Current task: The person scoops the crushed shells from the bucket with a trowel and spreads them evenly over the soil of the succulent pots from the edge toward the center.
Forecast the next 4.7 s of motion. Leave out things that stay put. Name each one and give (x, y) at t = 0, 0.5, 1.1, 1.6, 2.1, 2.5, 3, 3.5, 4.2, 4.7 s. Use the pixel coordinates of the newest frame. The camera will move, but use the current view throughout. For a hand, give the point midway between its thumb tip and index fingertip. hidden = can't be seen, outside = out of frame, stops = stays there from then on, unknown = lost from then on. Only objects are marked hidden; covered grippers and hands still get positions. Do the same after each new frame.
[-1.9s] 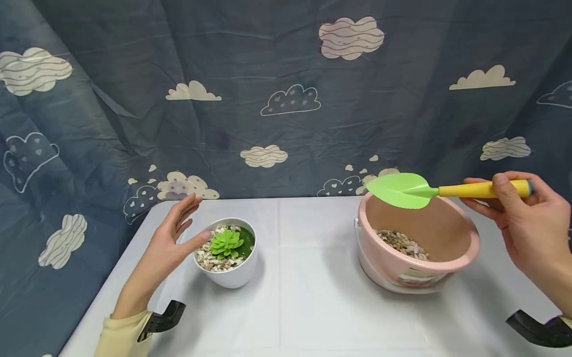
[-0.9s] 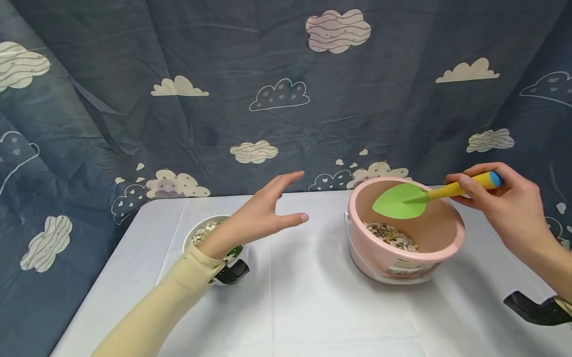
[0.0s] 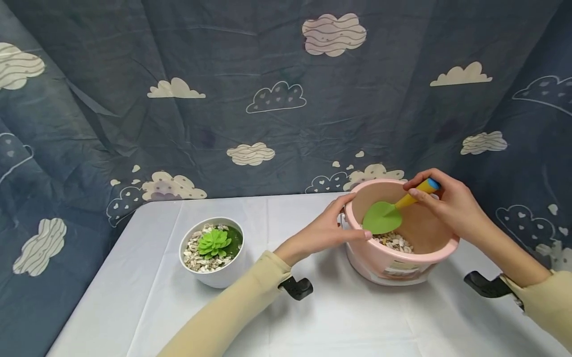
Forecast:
green trowel with yellow handle: (398, 205) (394, 207) (401, 205) (408, 221) (404, 221) (400, 228) (395, 227) (387, 225) (395, 214) (412, 217)
right hand: (416, 189) (412, 185) (416, 190) (413, 197) (404, 196) (401, 199) (393, 197) (392, 194) (411, 183) (441, 187)

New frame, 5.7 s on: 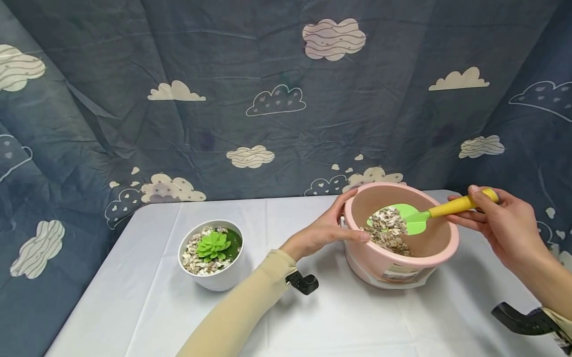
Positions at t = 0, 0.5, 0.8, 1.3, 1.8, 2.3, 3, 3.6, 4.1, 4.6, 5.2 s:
green trowel with yellow handle: (431, 212) (428, 208) (428, 205) (414, 200) (398, 200) (383, 198) (354, 204) (341, 207) (325, 213) (298, 219) (273, 223)
left hand: (369, 210) (368, 211) (358, 210) (335, 202) (309, 203) (270, 204) (222, 220) unknown
right hand: (472, 189) (474, 186) (476, 182) (460, 177) (442, 176) (425, 174) (396, 177) (382, 179) (363, 184) (335, 188) (308, 194)

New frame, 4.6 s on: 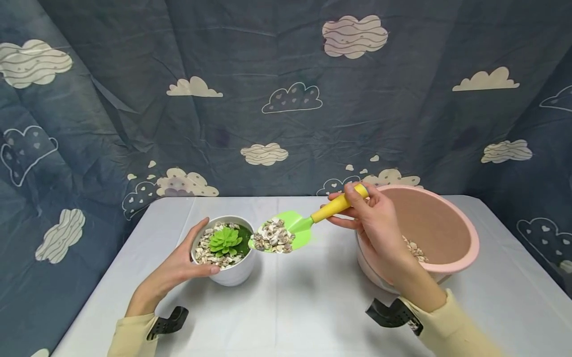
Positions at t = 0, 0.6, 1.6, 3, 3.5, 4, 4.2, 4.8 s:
green trowel with yellow handle: (312, 219) (286, 222) (272, 228) (263, 226) (262, 226) (263, 227) (267, 222) (276, 215)
right hand: (350, 189) (322, 194) (308, 203) (298, 205) (297, 204) (299, 205) (303, 203) (310, 197)

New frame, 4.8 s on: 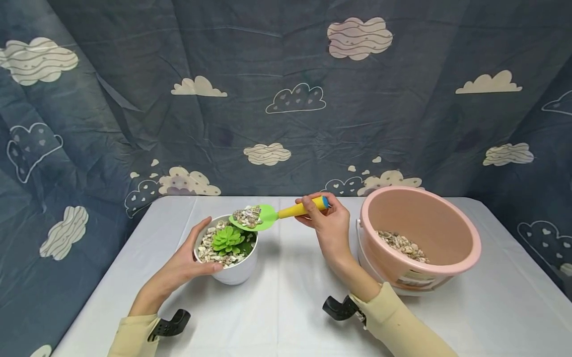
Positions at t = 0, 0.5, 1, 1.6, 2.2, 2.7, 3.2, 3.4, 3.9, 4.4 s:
right hand: (313, 198) (309, 196) (306, 198) (304, 201) (305, 205) stops

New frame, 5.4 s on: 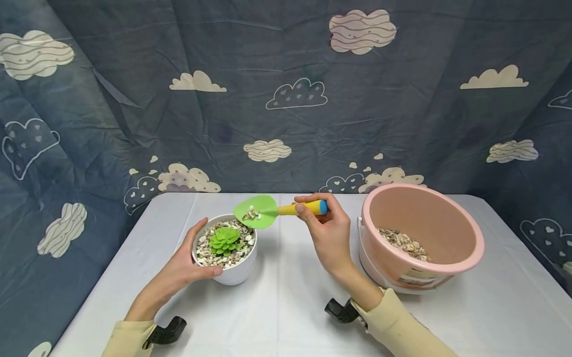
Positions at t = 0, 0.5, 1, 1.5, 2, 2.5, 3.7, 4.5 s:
green trowel with yellow handle: (279, 210) (279, 215) (280, 216) (277, 218) (273, 221) (282, 221) (365, 202) (442, 185)
right hand: (308, 203) (309, 208) (308, 211) (304, 216) (296, 227) (308, 215) (422, 188) (510, 164)

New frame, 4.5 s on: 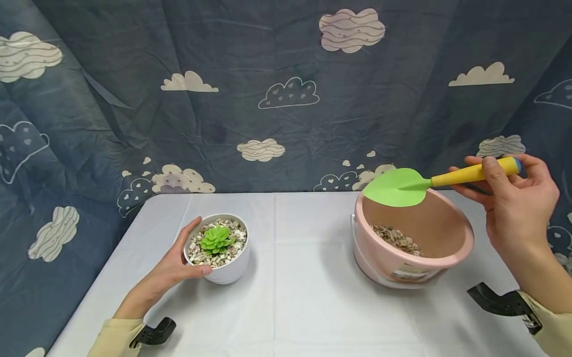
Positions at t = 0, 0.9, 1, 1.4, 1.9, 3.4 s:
green trowel with yellow handle: (432, 181) (418, 212) (417, 215) (414, 223) (410, 226) (400, 228)
right hand: (496, 159) (445, 173) (441, 176) (428, 184) (421, 186) (411, 188)

